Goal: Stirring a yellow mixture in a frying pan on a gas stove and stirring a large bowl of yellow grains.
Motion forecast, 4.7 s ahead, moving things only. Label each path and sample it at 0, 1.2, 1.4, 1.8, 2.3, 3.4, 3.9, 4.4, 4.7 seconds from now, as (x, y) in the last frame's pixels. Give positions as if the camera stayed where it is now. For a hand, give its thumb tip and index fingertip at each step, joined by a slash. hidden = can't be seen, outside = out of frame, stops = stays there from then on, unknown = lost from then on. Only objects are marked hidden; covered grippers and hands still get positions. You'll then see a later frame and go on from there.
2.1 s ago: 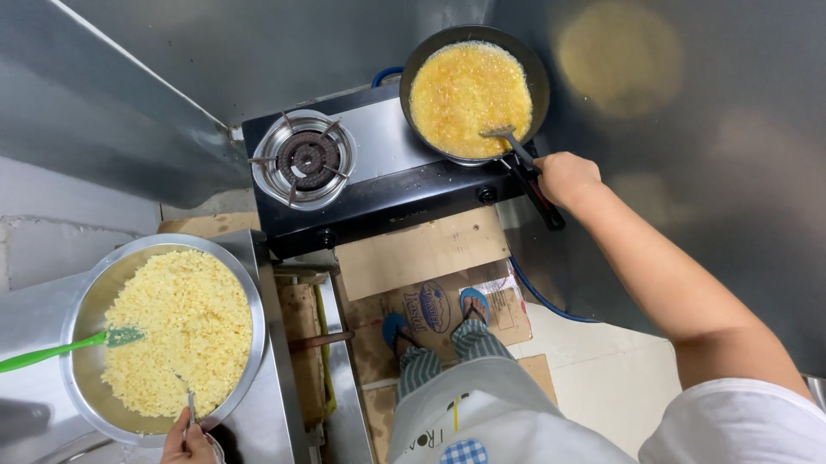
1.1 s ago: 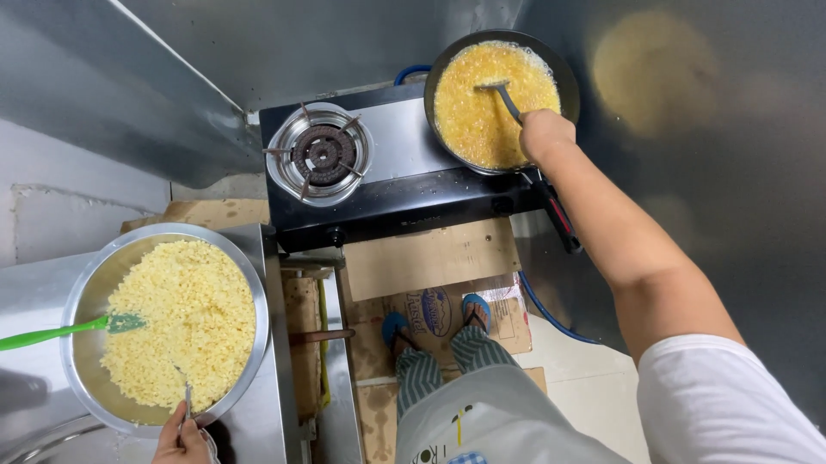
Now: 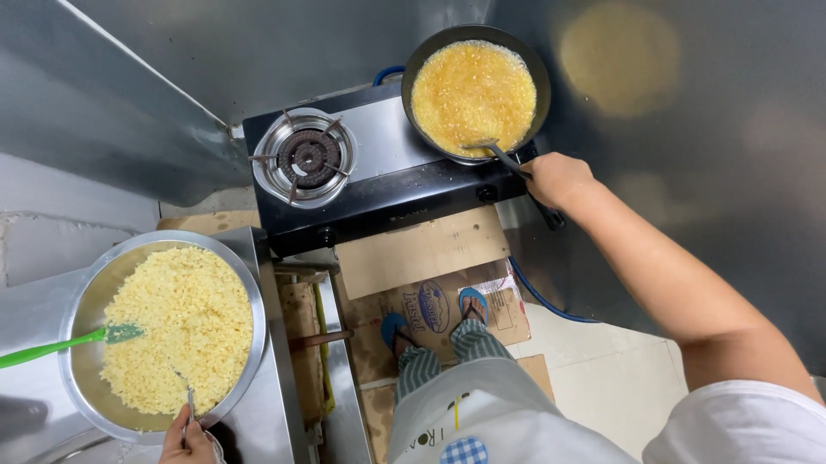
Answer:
dark grey slotted spatula: (503, 156) (506, 110) (516, 123) (511, 154) (496, 129) (522, 77) (492, 95) (482, 112) (477, 125)
right hand: (527, 178)/(521, 179) (538, 137)/(519, 131) (544, 151)/(530, 142) (537, 178)/(527, 169) (529, 157)/(514, 158) (544, 100)/(536, 96) (507, 110)/(500, 108) (503, 131)/(490, 132) (500, 142)/(490, 141)

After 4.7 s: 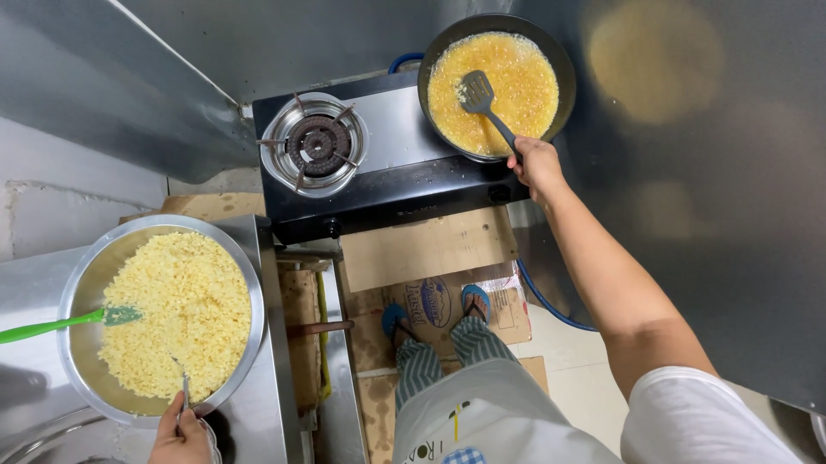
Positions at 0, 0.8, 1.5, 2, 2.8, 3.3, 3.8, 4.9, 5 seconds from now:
dark grey slotted spatula: (496, 121) (480, 121) (477, 129) (506, 127) (488, 123) (476, 134) (485, 145) stops
right hand: (519, 141)/(508, 139) (500, 141)/(488, 141) (499, 155)/(499, 141) (522, 163)/(530, 153) (506, 152)/(509, 149) (496, 165)/(497, 162) (510, 170)/(510, 167) stops

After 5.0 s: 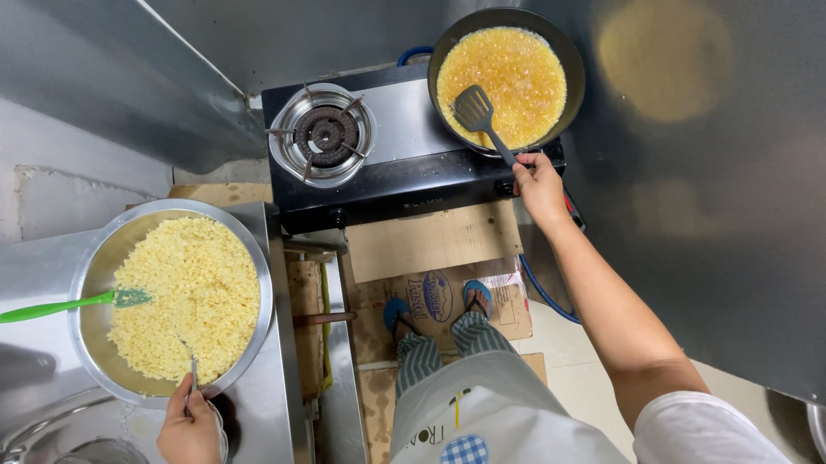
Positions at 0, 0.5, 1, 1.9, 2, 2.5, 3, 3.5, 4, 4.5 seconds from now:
dark grey slotted spatula: (494, 138) (495, 138) (493, 133) (491, 130) (491, 130) (485, 128) (484, 128) (478, 120) stops
right hand: (516, 164)/(517, 161) (517, 163)/(517, 160) (514, 158)/(513, 156) (513, 158)/(512, 156) (511, 157)/(512, 155) (508, 156)/(507, 154) (505, 157)/(504, 154) (498, 151)/(498, 149) stops

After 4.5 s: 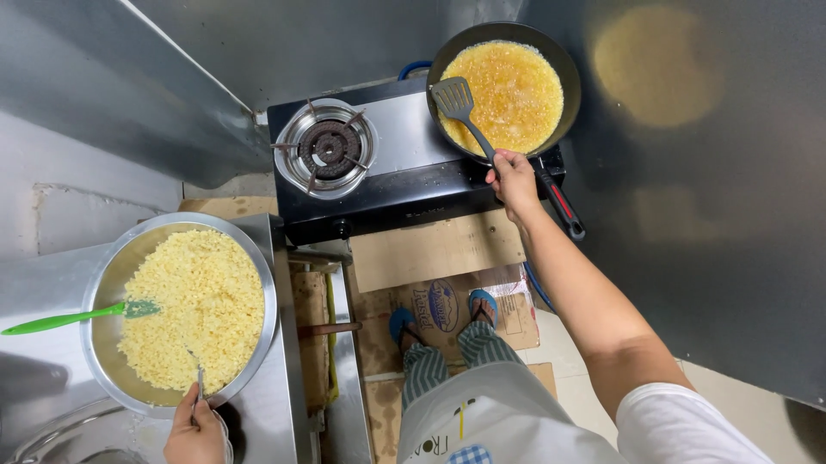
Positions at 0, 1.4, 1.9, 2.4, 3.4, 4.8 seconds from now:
dark grey slotted spatula: (474, 130) (405, 116) (156, 252) (55, 432) (340, 224) (477, 111)
left hand: (197, 402)/(194, 389) (214, 378)/(214, 362) (223, 340)/(226, 322) (201, 383)/(209, 375) (396, 273)/(392, 256) (465, 143)/(462, 143)
right hand: (497, 154)/(496, 153) (451, 150)/(448, 141) (247, 253)/(236, 245) (118, 415)/(111, 404) (406, 265)/(398, 231) (532, 208)/(543, 188)

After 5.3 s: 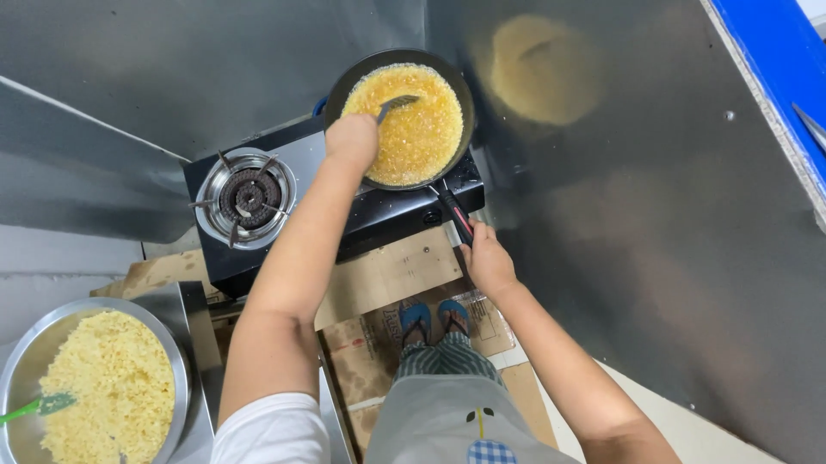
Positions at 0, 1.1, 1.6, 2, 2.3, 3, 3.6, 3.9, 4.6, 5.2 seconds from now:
dark grey slotted spatula: (385, 111) (411, 127) (396, 160) (352, 164) (354, 182) (376, 127) (369, 113) (355, 133) (367, 175) (371, 164)
left hand: (367, 129)/(368, 135) (394, 155)/(399, 156) (370, 180)/(371, 174) (324, 175)/(324, 175) (326, 200)/(326, 203) (357, 153)/(360, 154) (355, 138)/(353, 135) (347, 160)/(345, 160) (342, 191)/(345, 193) (350, 197)/(356, 194)

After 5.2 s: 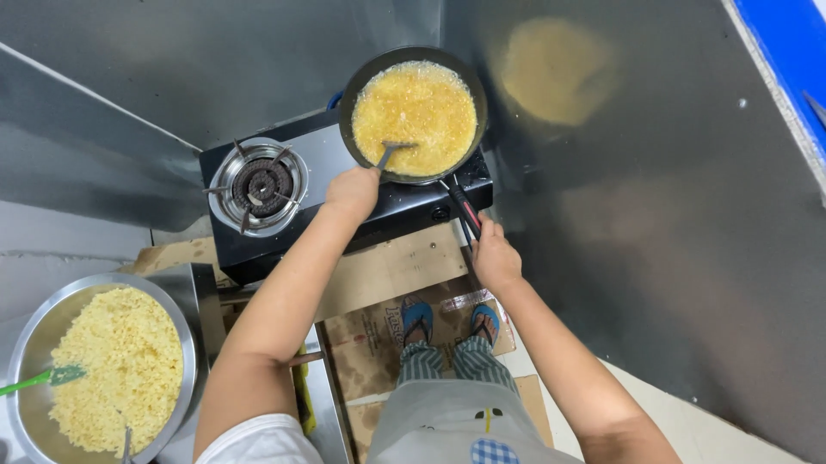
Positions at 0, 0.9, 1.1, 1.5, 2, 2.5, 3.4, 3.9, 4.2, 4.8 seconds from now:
dark grey slotted spatula: (386, 156) (403, 118) (399, 137) (392, 160) (386, 175) (413, 154) (402, 127) (389, 162) (376, 159) (379, 148)
left hand: (364, 187)/(370, 185) (393, 147)/(393, 149) (386, 166)/(389, 170) (376, 183)/(380, 189) (363, 182)/(361, 180) (392, 180)/(397, 182) (384, 152)/(387, 156) (364, 179)/(369, 183) (350, 167)/(351, 170) (355, 167)/(358, 170)

